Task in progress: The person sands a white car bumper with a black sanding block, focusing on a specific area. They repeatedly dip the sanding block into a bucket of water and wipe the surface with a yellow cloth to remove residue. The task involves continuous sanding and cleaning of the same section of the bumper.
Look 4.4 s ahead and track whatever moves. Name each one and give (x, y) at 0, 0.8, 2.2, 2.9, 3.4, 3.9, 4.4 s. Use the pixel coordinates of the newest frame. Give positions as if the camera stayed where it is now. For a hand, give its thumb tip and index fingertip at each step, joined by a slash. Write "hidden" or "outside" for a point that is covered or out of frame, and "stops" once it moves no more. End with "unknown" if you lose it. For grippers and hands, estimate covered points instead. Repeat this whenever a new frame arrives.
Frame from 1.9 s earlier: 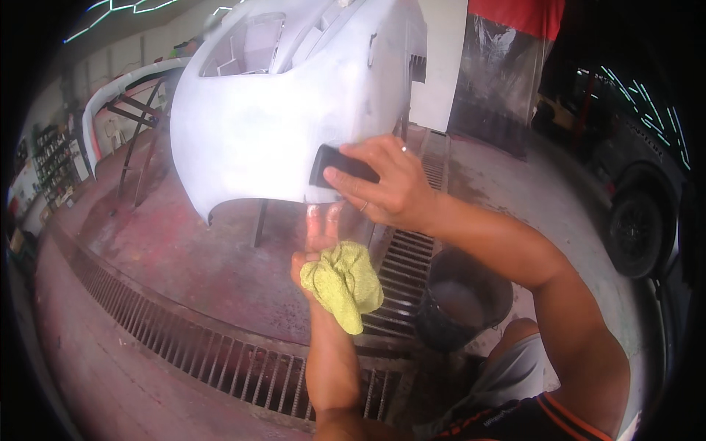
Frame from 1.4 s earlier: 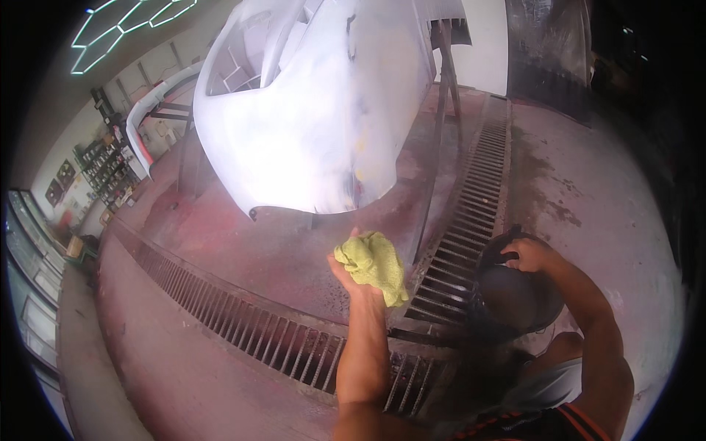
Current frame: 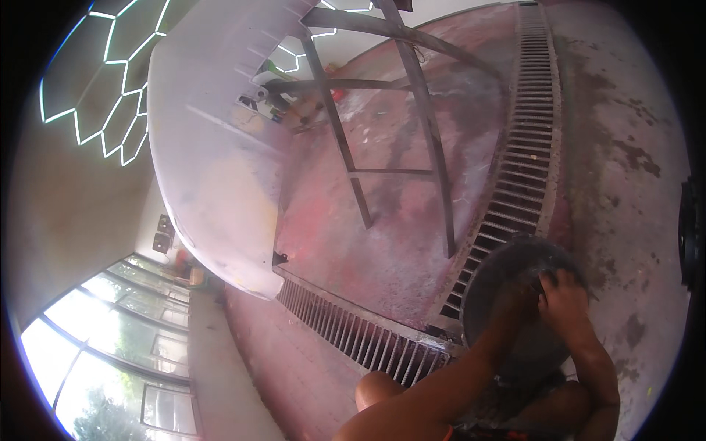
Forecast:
black sanding block: (548, 280) (563, 277) (555, 290) stops
yellow cloth: hidden (420, 234) (235, 178) (373, 284) (323, 292) (308, 282) (325, 283)
left hand: (542, 298)/(537, 293) (359, 197)/(408, 189) (236, 194)/(222, 175) (383, 292)/(367, 282) (341, 287)/(280, 286) (321, 278)/(260, 270) (338, 278)/(281, 280)
right hand: (546, 300)/(546, 273) (563, 280)/(567, 254) (559, 298)/(558, 273) (555, 301)/(554, 275) (555, 303)/(556, 277) (554, 306)/(555, 280) (553, 306)/(553, 286)

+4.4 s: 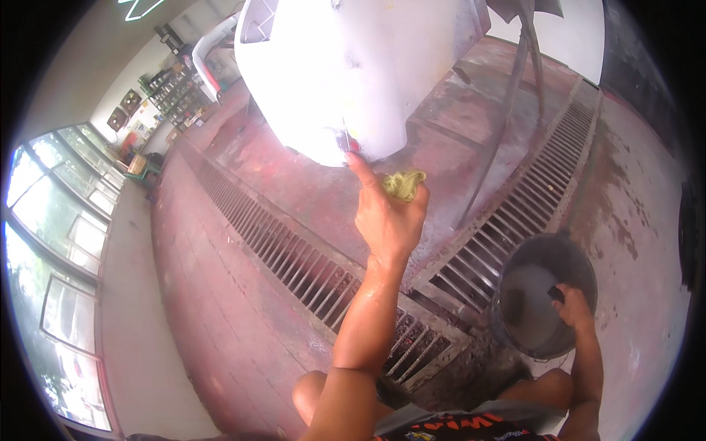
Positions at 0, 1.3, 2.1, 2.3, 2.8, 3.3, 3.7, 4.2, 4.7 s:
black sanding block: (557, 294) hidden (558, 284) (558, 219) (367, 137) (373, 139) (347, 146) (362, 141) (387, 133)
yellow cloth: (404, 185) (407, 197) (402, 223) (401, 210) (370, 230) stops
left hand: (416, 187)/(338, 157) (417, 201)/(349, 155) (392, 199)/(403, 195) (387, 196)/(396, 179) (321, 225)/(364, 154) (328, 231)/(369, 155) stops
right hand: (556, 305)/(558, 289) (541, 318)/(542, 306) (557, 290)/(555, 268) (551, 236)/(556, 203) (400, 145)/(354, 139) (394, 147)/(350, 144) (382, 150)/(336, 149) (392, 153)/(352, 154) (392, 148)/(356, 150)

